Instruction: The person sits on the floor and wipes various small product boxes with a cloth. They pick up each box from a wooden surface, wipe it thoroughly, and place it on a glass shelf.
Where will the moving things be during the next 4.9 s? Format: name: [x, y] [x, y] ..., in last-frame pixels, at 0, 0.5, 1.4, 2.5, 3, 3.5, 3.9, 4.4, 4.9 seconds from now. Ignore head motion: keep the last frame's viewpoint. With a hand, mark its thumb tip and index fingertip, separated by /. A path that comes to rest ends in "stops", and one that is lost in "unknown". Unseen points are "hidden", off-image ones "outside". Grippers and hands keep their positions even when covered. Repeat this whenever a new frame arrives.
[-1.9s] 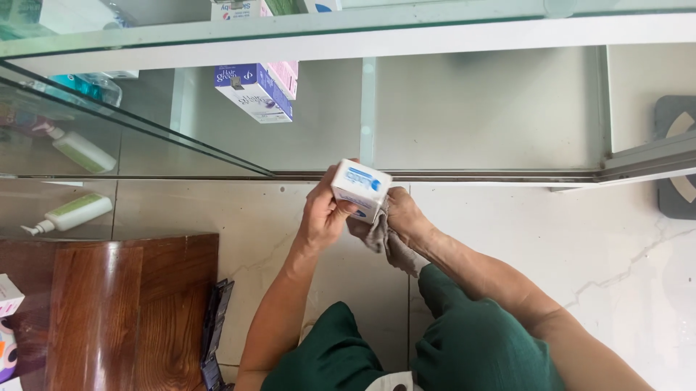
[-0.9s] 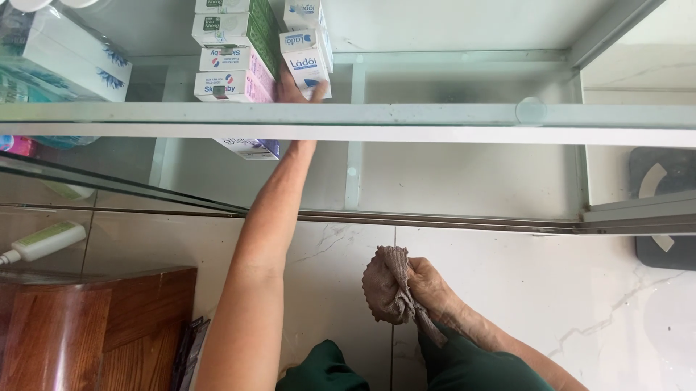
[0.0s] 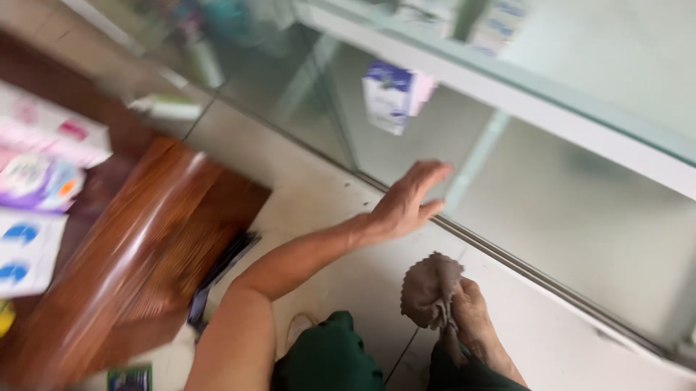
grey-brown cloth: [431, 289] [415, 280] [405, 212] [410, 259] [440, 271] [453, 255] [453, 226] [445, 231] [512, 186]
white and pink Ladoi box: [57, 127] [21, 130] [340, 213] [404, 208] [421, 222] [437, 233] [429, 257] [419, 207] [414, 244]
left hand: [440, 201]/[445, 165] [43, 154]/outside [330, 224]/[311, 201] [387, 202]/[387, 161] [415, 218]/[430, 186] [436, 259]/[421, 203] [431, 260]/[440, 225] [416, 224]/[427, 186] [393, 215]/[429, 188]
right hand: [449, 272]/[431, 274] [428, 262]/[418, 277] [406, 229]/[407, 203] [404, 269]/[426, 222] [455, 247]/[446, 184] [477, 222]/[445, 199] [472, 222]/[444, 195] [445, 258]/[470, 217] [504, 201]/[547, 165]

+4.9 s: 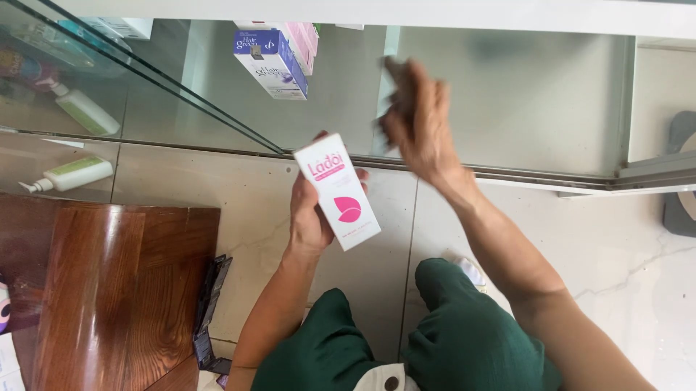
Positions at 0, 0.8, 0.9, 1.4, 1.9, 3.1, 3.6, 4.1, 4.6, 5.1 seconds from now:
grey-brown cloth: [398, 98] [336, 183] [344, 197] [370, 212] [386, 212] [392, 201] [406, 111] [357, 53] [359, 53] [398, 137]
white and pink Ladoi box: [337, 191] [306, 166] [302, 164] [367, 182] [363, 192] [343, 90] [328, 4] [342, 31] [350, 19] [342, 24]
left hand: [297, 173]/[326, 134] [275, 161]/[285, 126] [264, 155]/[269, 119] [358, 178]/[338, 160] [376, 201]/[362, 168] [360, 92]/[313, 54] [354, 14]/outside outside outside [300, 139]/[275, 106]
right hand: [400, 115]/[415, 63] [351, 222]/[339, 183] [355, 234]/[351, 193] [386, 164]/[364, 167] [378, 167]/[366, 165] [391, 181]/[389, 173] [386, 63]/[390, 25] [341, 53]/outside [342, 41]/outside [375, 120]/[377, 90]

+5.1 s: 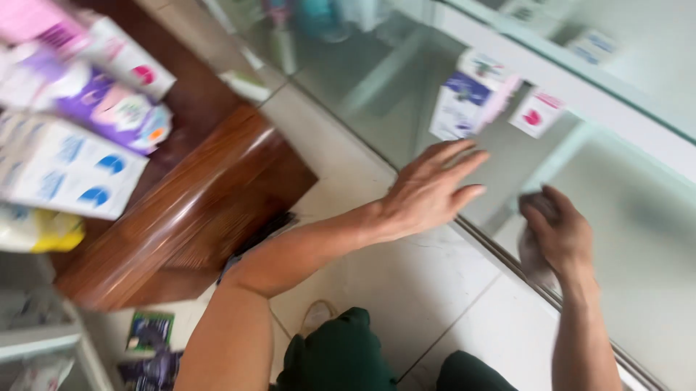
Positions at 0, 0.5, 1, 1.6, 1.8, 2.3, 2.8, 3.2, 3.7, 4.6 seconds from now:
grey-brown cloth: [535, 237] [510, 256] [496, 273] [477, 273] [480, 277] [475, 272] [506, 249] [487, 243] [433, 307] [509, 269]
plastic-wrapped pack of blue Ladoi boxes: [63, 187] [63, 187] [63, 187] [48, 177] [53, 173] [70, 174] [341, 216] [467, 242] [479, 230] [437, 210]
white and blue Ladoi box: [87, 155] [87, 155] [87, 155] [91, 144] [98, 143] [112, 137] [395, 207] [507, 254] [496, 258] [480, 264]
white and blue Ladoi box: hidden [25, 130] [25, 130] [25, 121] [33, 120] [67, 123] [385, 184] [539, 245] [542, 272] [552, 343]
left hand: [477, 184]/[479, 145] [199, 82]/[176, 52] [219, 124]/[200, 95] [100, 176]/[9, 190] [104, 175]/[20, 188] [120, 179]/[12, 187] [350, 240]/[308, 192] [461, 263]/[461, 221] [485, 253]/[479, 191] [416, 186]/[447, 189]
right hand: [528, 208]/[548, 185] [497, 236]/[512, 208] [482, 258]/[493, 229] [463, 260]/[474, 232] [467, 263]/[478, 235] [465, 259]/[476, 228] [547, 238]/[530, 200] [458, 266]/[468, 224] [462, 271]/[464, 262] [537, 273]/[533, 259]

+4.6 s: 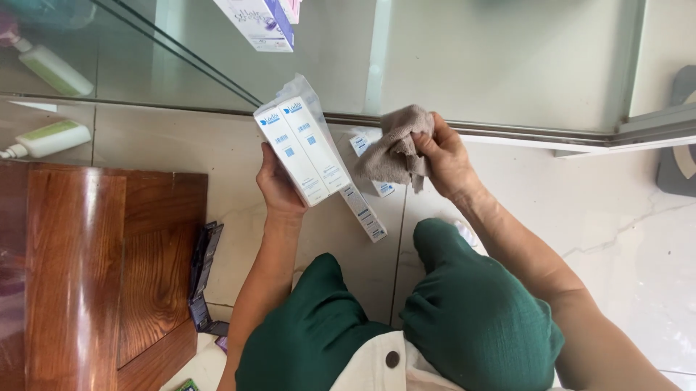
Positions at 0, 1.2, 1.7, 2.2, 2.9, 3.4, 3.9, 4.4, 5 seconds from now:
grey-brown cloth: [396, 150] [379, 145] [361, 164] [342, 145] [372, 175] [362, 169] [384, 120] [387, 118] [362, 130]
plastic-wrapped pack of blue Ladoi boxes: [302, 150] [344, 167] [322, 159] [348, 194] [353, 214] [323, 153] [339, 148] [347, 140] [331, 164]
left hand: [262, 145]/[293, 125] [312, 155]/[316, 133] [303, 154]/[303, 132] [319, 164]/[344, 149] [336, 182]/[347, 173] [295, 142]/[308, 120] [315, 159]/[276, 144] [325, 153]/[280, 129] [278, 188]/[286, 117]
right hand: [416, 136]/[408, 126] [375, 135]/[366, 121] [356, 176]/[356, 144] [342, 168]/[327, 131] [340, 151]/[320, 148] [371, 149]/[359, 158] [396, 123]/[378, 114] [399, 123]/[381, 112] [379, 166]/[370, 131]

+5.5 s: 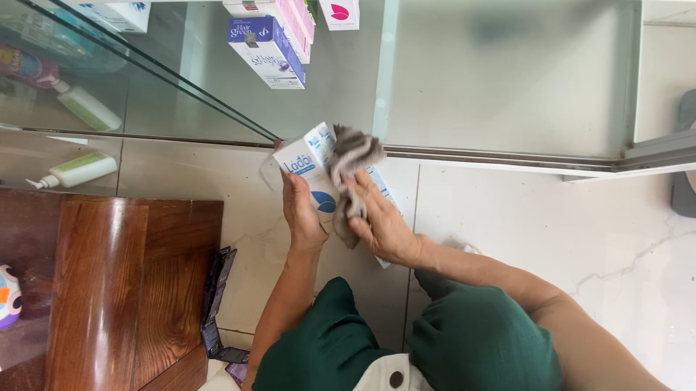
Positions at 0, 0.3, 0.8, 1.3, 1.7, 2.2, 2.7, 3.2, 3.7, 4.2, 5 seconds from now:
grey-brown cloth: [352, 174] [342, 138] [352, 189] [366, 176] [363, 122] [374, 208] [369, 173] [423, 156] [419, 165] [422, 162] [335, 122]
plastic-wrapped pack of blue Ladoi boxes: [310, 174] [318, 181] [303, 174] [338, 163] [355, 187] [346, 177] [357, 189] [342, 125] [328, 55] [324, 58] outside
left hand: [295, 173]/[287, 146] [316, 179]/[314, 149] [276, 172]/[283, 142] [311, 171]/[316, 148] [358, 218]/[340, 168] [367, 202]/[321, 155] [375, 199]/[350, 161] [353, 147]/[314, 108] [342, 57]/[295, 41] [344, 81]/[292, 66] [325, 24]/outside
right hand: [352, 211]/[358, 167] [333, 193]/[342, 132] [365, 236]/[350, 207] [372, 181]/[366, 153] [397, 172]/[378, 131] [381, 162]/[353, 163] [389, 175]/[384, 154] [425, 128]/[416, 115] [415, 144]/[410, 139] [418, 142]/[415, 134] [328, 109]/[327, 56]

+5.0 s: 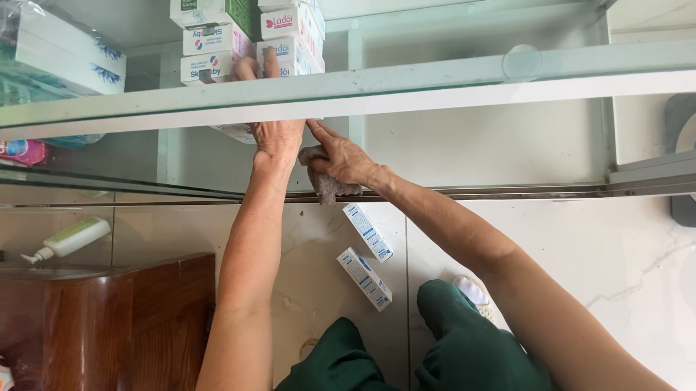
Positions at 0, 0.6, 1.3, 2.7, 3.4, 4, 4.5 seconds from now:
grey-brown cloth: [324, 176] [392, 221] [398, 240] [302, 268] [318, 287] [355, 261] [381, 199]
plastic-wrapped pack of blue Ladoi boxes: [289, 63] [298, 108] stops
white and blue Ladoi box: [368, 231] [368, 231] [354, 246] [293, 250] [293, 228] [349, 286] [358, 273]
left hand: [304, 87]/[269, 51] [333, 186]/[314, 171] [346, 242]/[336, 218] [260, 236]/[275, 204] [275, 244]/[272, 205] [336, 252]/[350, 234] [327, 250]/[353, 234]
right hand: [316, 164]/[310, 112] [381, 205]/[367, 185] [396, 233]/[392, 212] [300, 269]/[288, 211] [311, 274]/[310, 212] [326, 224]/[315, 238] [377, 159]/[364, 175]

